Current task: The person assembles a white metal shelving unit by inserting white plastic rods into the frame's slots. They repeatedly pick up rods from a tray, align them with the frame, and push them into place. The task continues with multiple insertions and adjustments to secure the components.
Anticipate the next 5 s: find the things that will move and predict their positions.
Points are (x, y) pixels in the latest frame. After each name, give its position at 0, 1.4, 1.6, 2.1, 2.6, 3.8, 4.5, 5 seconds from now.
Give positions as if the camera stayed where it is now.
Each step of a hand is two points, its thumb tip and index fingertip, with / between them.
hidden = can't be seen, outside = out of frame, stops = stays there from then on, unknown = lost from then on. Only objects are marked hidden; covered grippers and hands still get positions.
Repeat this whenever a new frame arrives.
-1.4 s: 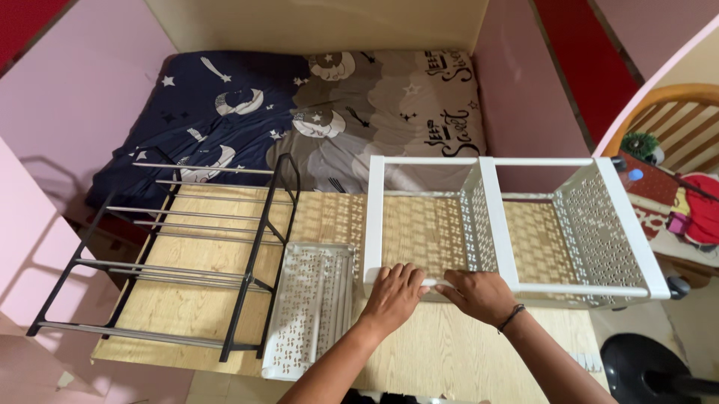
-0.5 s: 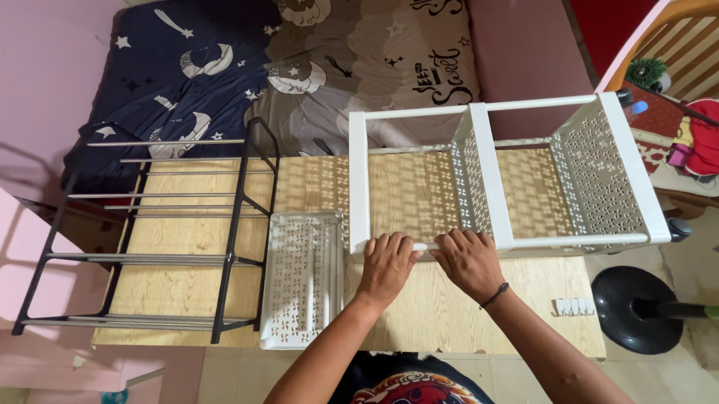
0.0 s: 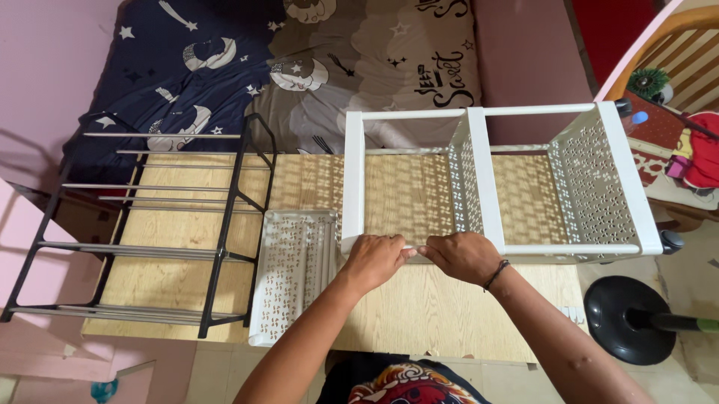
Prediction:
left hand: (415, 252)/(395, 253) (414, 251)/(397, 250) (417, 255)/(396, 255) (416, 251)/(399, 244) (413, 252)/(405, 241) (414, 245)/(402, 241) (415, 244)/(409, 234) (418, 243)/(405, 240)
right hand: (422, 250)/(441, 256) (425, 250)/(442, 248) (426, 252)/(447, 256) (427, 252)/(440, 246) (433, 251)/(437, 241) (426, 242)/(444, 246) (438, 243)/(445, 233) (434, 240)/(451, 239)

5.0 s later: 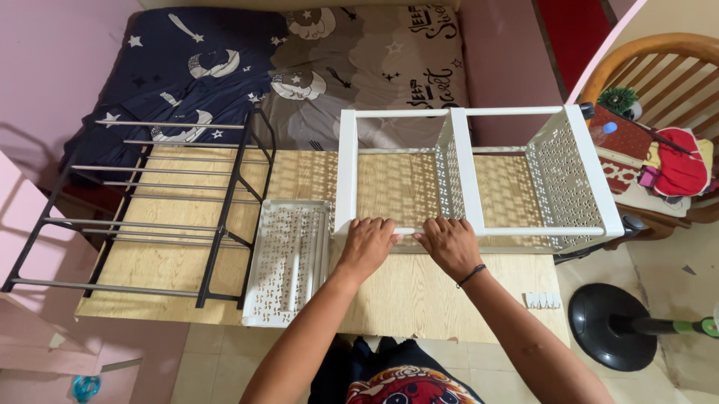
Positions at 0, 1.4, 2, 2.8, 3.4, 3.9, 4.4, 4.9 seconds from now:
left hand: (400, 235)/(388, 233) (399, 238)/(391, 228) (399, 240)/(384, 238) (394, 242)/(389, 232) (398, 243)/(385, 241) (400, 245)/(380, 248) (396, 244)/(383, 239) (395, 243)/(387, 239)
right hand: (415, 232)/(432, 232) (414, 242)/(425, 226) (413, 239)/(428, 239) (419, 243)/(422, 233) (410, 239)/(423, 239) (407, 242)/(429, 251) (408, 246)/(419, 241) (410, 242)/(418, 234)

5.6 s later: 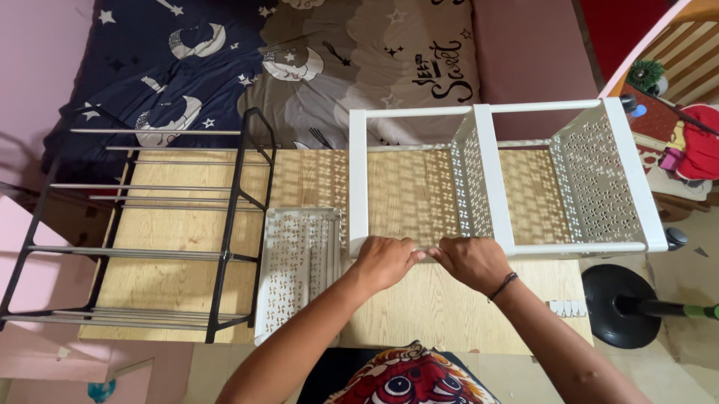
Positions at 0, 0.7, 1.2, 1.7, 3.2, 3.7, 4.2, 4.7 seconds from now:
left hand: (423, 255)/(403, 258) (416, 256)/(410, 247) (421, 252)/(411, 244) (425, 256)/(402, 256) (422, 250)/(405, 247) (425, 250)/(404, 252) (422, 252)/(413, 241) (423, 251)/(405, 249)
right hand: (430, 252)/(454, 258) (435, 251)/(443, 244) (435, 252)/(443, 241) (432, 250)/(451, 254) (433, 247)/(452, 247) (435, 247)/(453, 250) (442, 253)/(447, 238) (436, 248)/(452, 245)

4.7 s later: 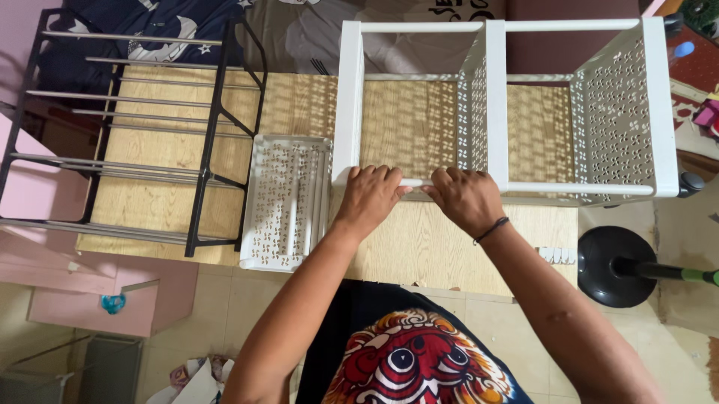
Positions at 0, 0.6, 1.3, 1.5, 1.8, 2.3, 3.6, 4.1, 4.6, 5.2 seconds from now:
right hand: (424, 186)/(442, 184) (423, 184)/(444, 187) (422, 192)/(435, 177) (421, 188)/(437, 180) (434, 173)/(441, 189) (435, 170)/(446, 189) (417, 178)/(437, 184) (425, 170)/(444, 182) (422, 187)/(435, 176) (419, 189)/(446, 189)

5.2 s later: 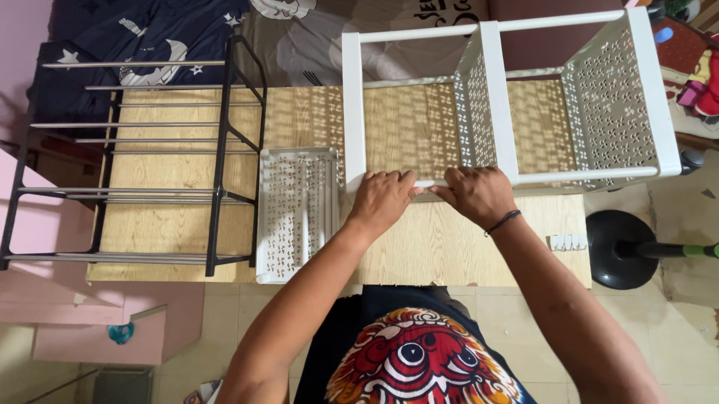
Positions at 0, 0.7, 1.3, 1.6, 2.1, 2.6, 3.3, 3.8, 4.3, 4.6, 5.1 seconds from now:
right hand: (431, 189)/(456, 187) (437, 174)/(459, 189) (433, 190)/(442, 175) (432, 191)/(444, 177) (430, 181)/(453, 192) (431, 179)/(449, 183) (432, 185)/(441, 174) (435, 177)/(452, 187) (437, 171)/(453, 181) (435, 183)/(443, 174) (429, 184)/(440, 172)

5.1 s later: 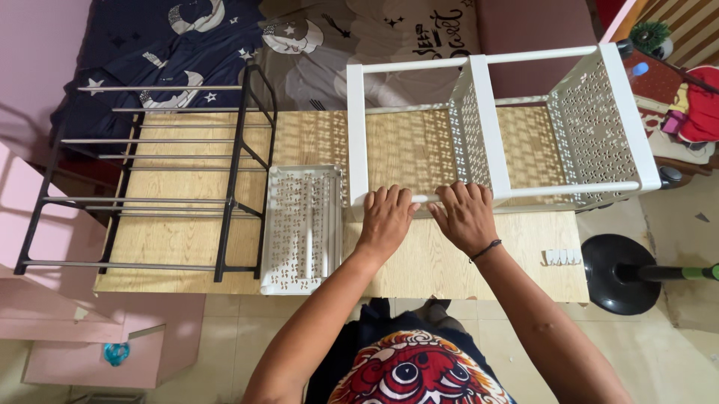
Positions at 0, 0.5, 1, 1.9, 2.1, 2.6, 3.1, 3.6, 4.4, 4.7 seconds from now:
left hand: (418, 206)/(407, 200) (422, 206)/(403, 207) (412, 206)/(403, 197) (423, 208)/(407, 203) (425, 209)/(406, 209) (425, 207)/(408, 198) (423, 206)/(415, 198) (427, 207)/(411, 204) (425, 202)/(416, 196) (445, 209)/(440, 199)
right hand: (430, 204)/(441, 193) (433, 195)/(450, 207) (435, 191)/(447, 201) (430, 205)/(449, 202) (432, 196)/(453, 207) (438, 196)/(449, 200) (438, 205)/(448, 194) (437, 188)/(453, 209) (447, 193)/(450, 194) (495, 162)/(505, 140)

